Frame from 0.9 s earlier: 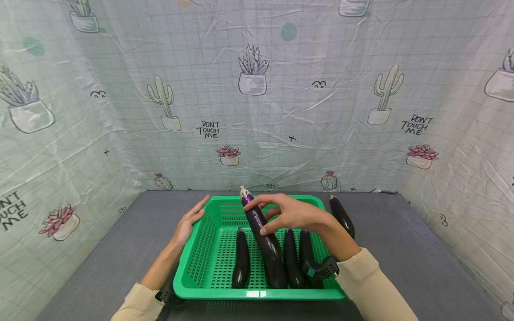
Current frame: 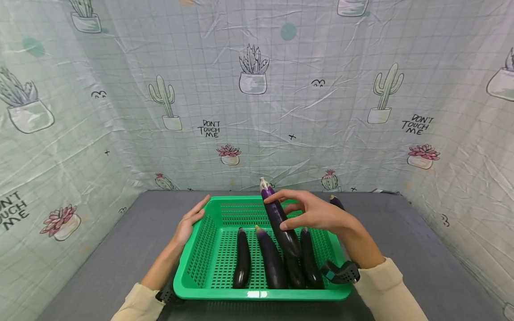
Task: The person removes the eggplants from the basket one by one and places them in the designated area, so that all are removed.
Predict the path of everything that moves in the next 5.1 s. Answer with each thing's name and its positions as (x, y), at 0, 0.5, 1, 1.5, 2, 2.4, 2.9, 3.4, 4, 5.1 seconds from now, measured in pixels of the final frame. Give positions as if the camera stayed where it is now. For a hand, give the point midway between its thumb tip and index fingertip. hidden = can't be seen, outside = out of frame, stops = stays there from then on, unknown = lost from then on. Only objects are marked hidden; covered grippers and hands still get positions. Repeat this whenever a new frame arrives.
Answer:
purple eggplant with pale stem: (280, 221) (286, 222) (289, 222) (300, 221) (307, 217) (310, 216) (318, 213) (325, 210) (337, 206) (346, 205)
right hand: (270, 215) (277, 217) (281, 218) (291, 215) (299, 211) (303, 210) (311, 207) (319, 204) (329, 199) (338, 199)

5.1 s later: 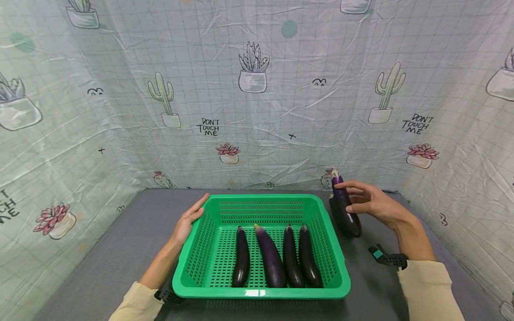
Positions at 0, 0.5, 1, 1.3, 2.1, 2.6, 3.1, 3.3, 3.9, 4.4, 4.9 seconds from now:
purple eggplant with pale stem: (345, 205) (350, 204) (354, 207) (356, 208) (357, 212) (358, 214) (358, 216) (358, 216) (356, 218) stops
right hand: (338, 199) (343, 199) (349, 201) (351, 202) (351, 208) (352, 208) (353, 209) (353, 209) (349, 210) stops

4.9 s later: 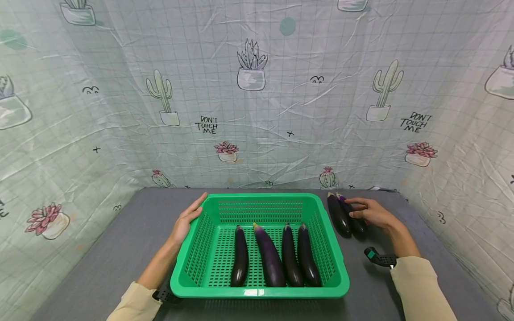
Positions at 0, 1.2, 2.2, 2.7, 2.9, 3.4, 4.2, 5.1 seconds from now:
right hand: (347, 209) (346, 194) (329, 191) (322, 191) (320, 191) (310, 195) (279, 203) (248, 215)

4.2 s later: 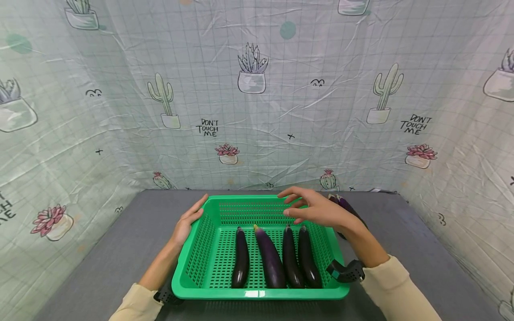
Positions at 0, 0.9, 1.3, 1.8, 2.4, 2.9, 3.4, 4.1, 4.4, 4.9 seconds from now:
dark slender eggplant: (242, 259) (242, 259) (242, 259) (242, 259) (242, 259) (241, 259) (242, 260) (242, 256) (242, 250) (243, 243)
right hand: (280, 205) (249, 217) (238, 225) (234, 235) (227, 246) (225, 250) (229, 252) (227, 246) (227, 239) (229, 232)

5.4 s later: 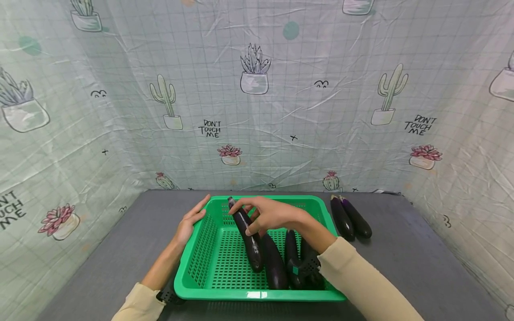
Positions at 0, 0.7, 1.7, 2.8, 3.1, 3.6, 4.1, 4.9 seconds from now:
dark slender eggplant: (249, 236) (264, 229) (289, 222) (309, 223) (315, 220) (323, 217) (332, 214) (346, 209)
right hand: (236, 225) (251, 217) (280, 209) (301, 212) (307, 209) (318, 205) (328, 201) (341, 196)

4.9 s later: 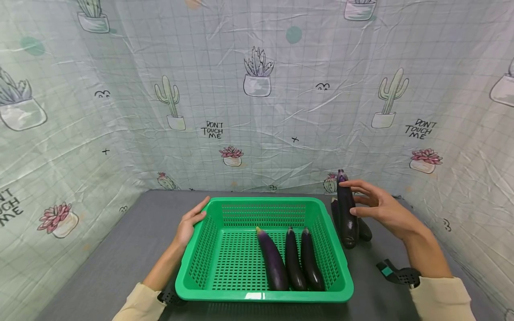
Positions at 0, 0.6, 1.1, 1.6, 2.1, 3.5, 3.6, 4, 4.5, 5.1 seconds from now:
dark slender eggplant: (347, 210) (353, 210) (359, 210) (362, 209) (369, 209) (381, 215) (380, 215) (379, 217) (378, 219) (375, 220)
right hand: (342, 197) (348, 197) (354, 196) (357, 195) (363, 195) (373, 203) (373, 205) (372, 206) (370, 208) (369, 210)

